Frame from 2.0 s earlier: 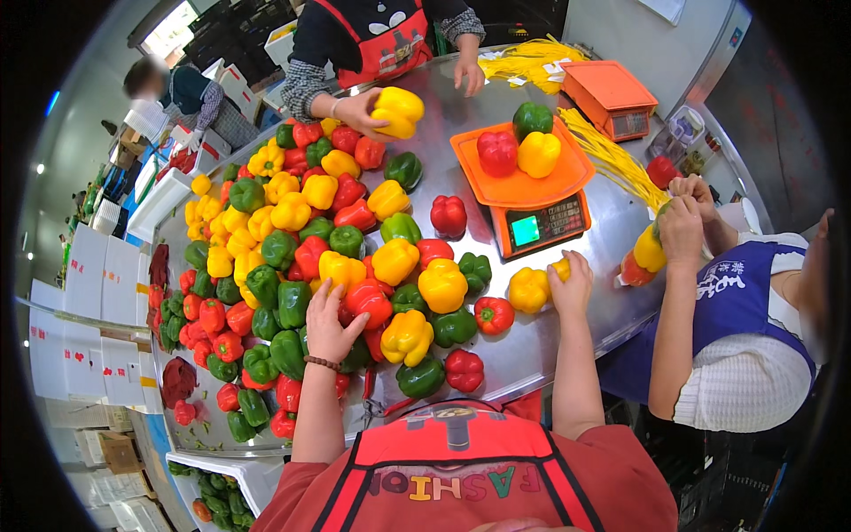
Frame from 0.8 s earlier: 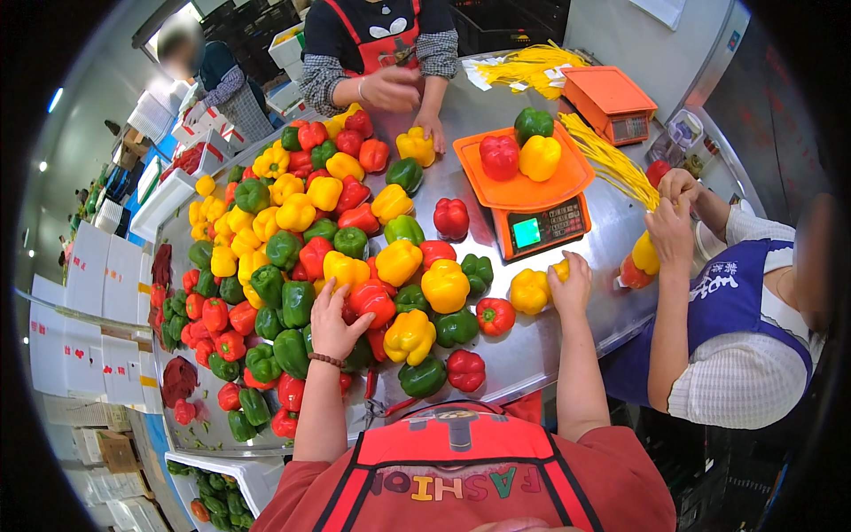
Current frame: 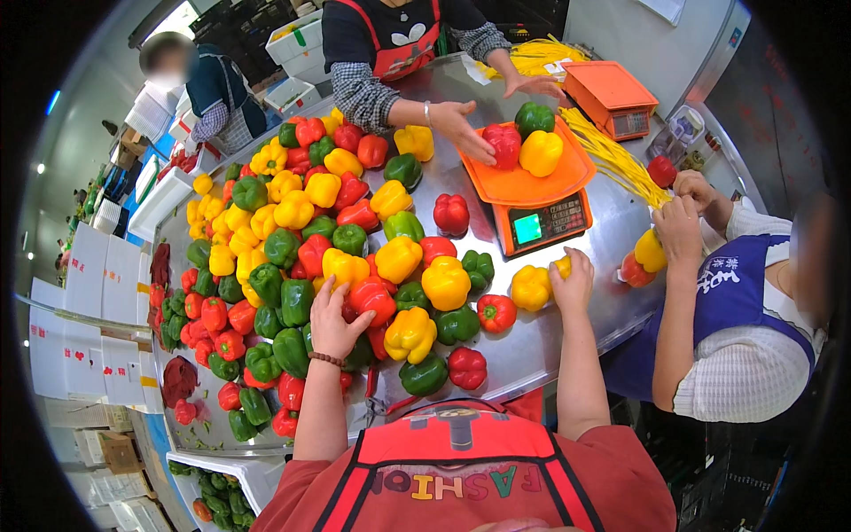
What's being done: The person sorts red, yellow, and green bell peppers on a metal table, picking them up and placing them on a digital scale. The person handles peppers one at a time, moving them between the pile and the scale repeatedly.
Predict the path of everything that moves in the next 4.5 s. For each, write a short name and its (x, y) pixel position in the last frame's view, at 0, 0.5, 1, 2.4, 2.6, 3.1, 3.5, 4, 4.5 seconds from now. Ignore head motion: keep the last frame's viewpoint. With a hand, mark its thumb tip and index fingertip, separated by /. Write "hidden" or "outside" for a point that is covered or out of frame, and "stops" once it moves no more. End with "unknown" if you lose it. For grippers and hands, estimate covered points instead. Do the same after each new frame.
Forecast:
yellow bell pepper: (445, 283) (445, 283) (445, 283) (530, 143) stops
round green bell pepper: (282, 247) (282, 247) (282, 247) (282, 247) (282, 247) (283, 241) (371, 288) (511, 169) (507, 167)
left hand: (369, 314)/(346, 286) (373, 316)/(348, 286) (373, 319)/(348, 289) (305, 303)/(278, 288) (314, 301)/(287, 274) (291, 257)/(266, 233) (365, 300)/(359, 277) (367, 300)/(341, 270) (365, 314)/(333, 282)
right hand: (552, 266)/(566, 248) (462, 302)/(469, 253) (446, 308)/(454, 253) (433, 287)/(432, 263) (425, 295)/(422, 270) (430, 299)/(427, 273) (383, 324)/(379, 274) (503, 183)/(530, 150) (413, 250)/(415, 221)

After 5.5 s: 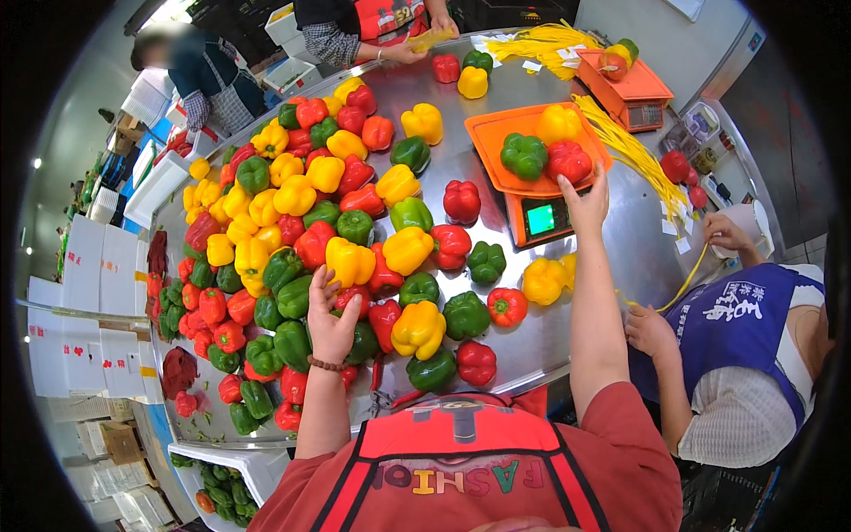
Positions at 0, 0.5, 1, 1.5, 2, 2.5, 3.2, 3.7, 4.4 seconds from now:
bright red bell pepper: (568, 161) (566, 162) (566, 162) (585, 165) (441, 275) (455, 282) stops
tapered yellow bell pepper: (350, 261) (350, 261) (350, 261) (350, 261) (352, 260) (356, 260) (250, 293) (266, 308) (264, 316)
left hand: (357, 300)/(323, 268) (371, 304)/(341, 271) (426, 357)/(414, 307) (391, 330)/(370, 291) (363, 284)/(331, 249) (365, 278)/(332, 241) (233, 300)/(233, 281) (275, 306)/(244, 287) (396, 333)/(390, 307)
right hand: (562, 179)/(598, 165) (562, 264)/(577, 247) (574, 242)/(592, 224) (568, 169)/(603, 153) (445, 299)/(451, 256) (466, 298)/(471, 269) (469, 299)/(473, 270) (500, 281)/(506, 257) (466, 255)/(470, 233)

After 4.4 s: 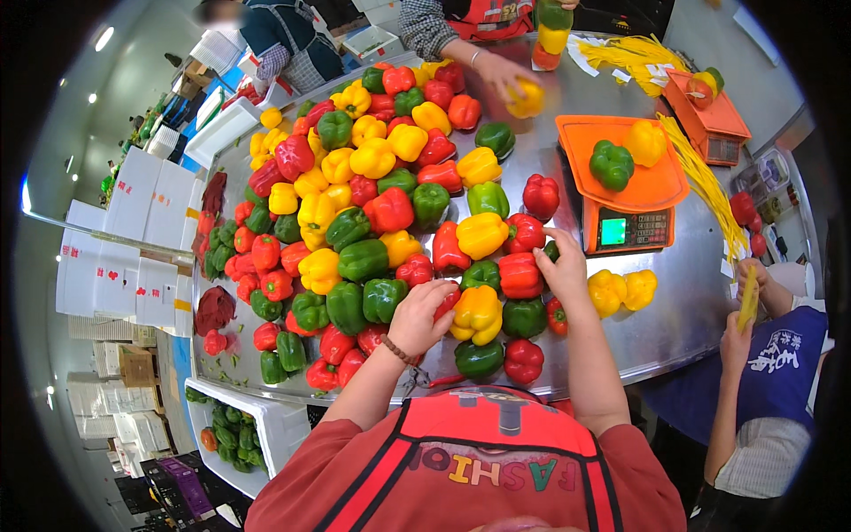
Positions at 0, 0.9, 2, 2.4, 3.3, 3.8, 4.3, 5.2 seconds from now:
round green bell pepper: (612, 165) (612, 165) (612, 165) (612, 165) (612, 165) (618, 169) (572, 212) (616, 173)
red bell pepper: (524, 234) (529, 226) (674, 159) (638, 147) stops
left hand: (453, 313)/(454, 286) (471, 302)/(462, 265) (512, 312)/(502, 264) (512, 314)/(505, 271) (489, 305)/(480, 265) (475, 298)/(464, 259) (506, 306)/(488, 247) (482, 350)/(483, 295)
right hand: (537, 250)/(545, 229) (529, 253)/(553, 213) (662, 158)/(691, 154) (669, 231)/(673, 223) (630, 242)/(650, 227) (605, 181)/(640, 160) (555, 239)/(594, 200) (542, 209)/(550, 189)

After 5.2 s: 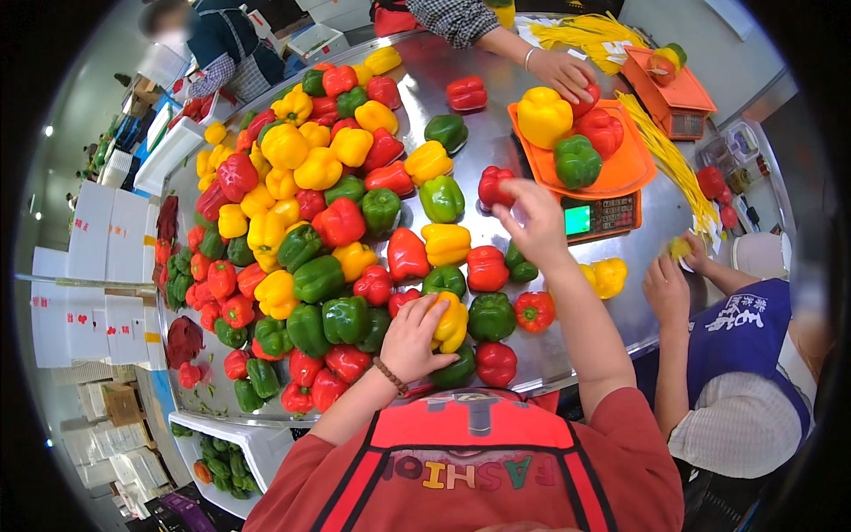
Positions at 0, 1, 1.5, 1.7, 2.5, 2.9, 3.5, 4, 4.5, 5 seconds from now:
red bell pepper: (600, 133) (649, 137) (658, 134) (639, 141) (489, 218) stops
small orange-red bell pepper: (535, 310) (535, 310) (535, 310) (535, 310) (531, 312) (553, 281) (468, 297) (547, 231) (561, 193) (566, 198)
left hand: (453, 356)/(446, 301) (451, 356)/(448, 301) (451, 354)/(447, 300) (451, 354)/(447, 300) (450, 355)/(447, 302) (453, 353)/(447, 297) (473, 326)/(453, 277) (490, 329)/(475, 273) (487, 326)/(482, 282) (486, 325)/(480, 283)
right hand: (501, 207)/(507, 185) (642, 141)/(664, 134) (657, 143)/(680, 138) (639, 150)/(663, 141) (528, 300)/(532, 259) (540, 309)/(557, 255) (482, 327)/(494, 276) (523, 255)/(557, 210) (542, 212)/(577, 171) (550, 215)/(585, 181)

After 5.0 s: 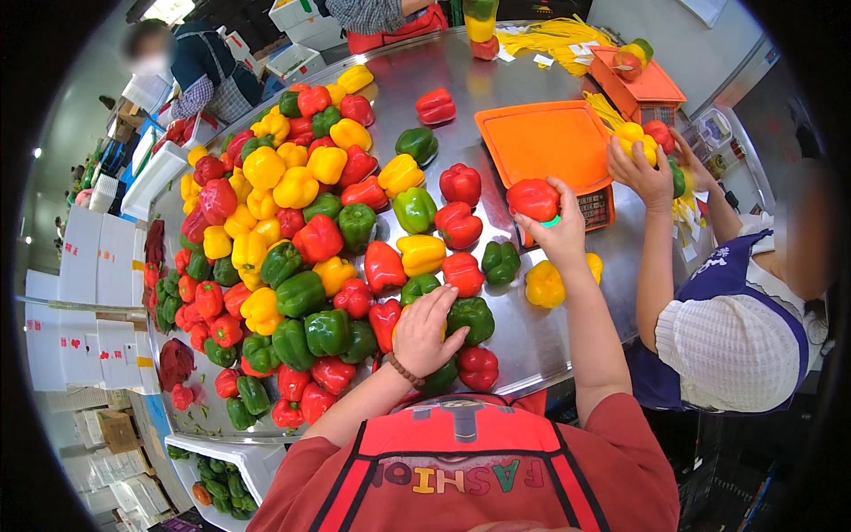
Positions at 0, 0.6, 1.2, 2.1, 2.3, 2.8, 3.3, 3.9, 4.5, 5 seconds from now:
small orange-red bell pepper: (533, 199) (516, 216) (533, 198) (564, 173) (564, 173) (562, 172) (515, 301) (507, 313) stops
dark red bell pepper: (477, 368) (477, 368) (477, 368) (477, 368) (477, 368) (477, 368) (477, 368) (484, 360) (536, 244) (506, 282)
left hand: (464, 329)/(454, 289) (463, 329)/(454, 290) (463, 330)/(455, 292) (464, 330)/(456, 292) (464, 331)/(457, 292) (441, 315)/(421, 275) (437, 322)/(418, 280) (435, 350)/(425, 304) (387, 321)/(368, 285) (467, 292)/(473, 253)
right hand: (519, 218)/(551, 181) (502, 235)/(530, 193) (520, 215)/(550, 177) (615, 131)/(624, 120) (622, 169)/(628, 160) (564, 184)/(579, 159) (517, 318)/(524, 281) (490, 384)/(490, 342) (528, 274)/(556, 231) (501, 310)/(526, 262)

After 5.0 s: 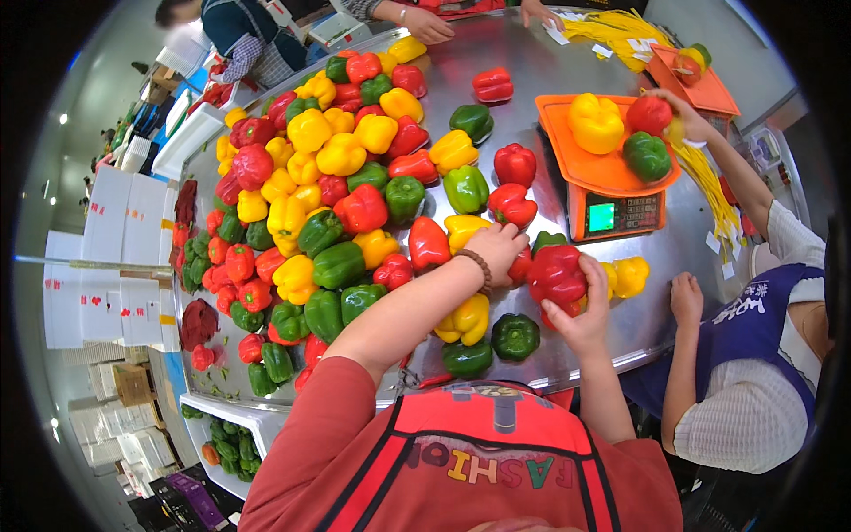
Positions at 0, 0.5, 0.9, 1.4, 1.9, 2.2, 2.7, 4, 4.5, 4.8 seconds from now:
bright red bell pepper: (519, 265) (418, 220) (464, 241) (308, 252) (354, 249) (398, 257) (375, 255) stops
dark red bell pepper: (558, 277) (515, 287) (504, 285) (504, 285) (504, 285) (504, 285) hidden hidden hidden hidden
long red bell pepper: (394, 271) (394, 271) (394, 271) (392, 276) (451, 213) (582, 175) (442, 264) (448, 263) (433, 262) (422, 262)
large red bell pepper: (360, 209) (360, 209) (360, 209) (360, 209) (360, 209) (360, 209) (371, 207) (384, 248) (454, 275) (456, 268)
left hand: (511, 279)/(522, 240) (418, 229)/(409, 193) (469, 262)/(447, 198) (297, 268)/(296, 238) (367, 267)/(337, 230) (407, 282)/(391, 234) (382, 226)/(364, 185) (357, 258)/(379, 218) (467, 319)/(445, 239) (434, 299)/(399, 233)
right hand: (546, 304)/(579, 258) (514, 310)/(526, 269) (512, 282)/(520, 244) (411, 287)/(392, 257) (465, 241)/(475, 191) (581, 199)/(610, 165) (456, 289)/(457, 237) (459, 294)/(474, 241) (486, 297)/(477, 225) (470, 292)/(468, 224)

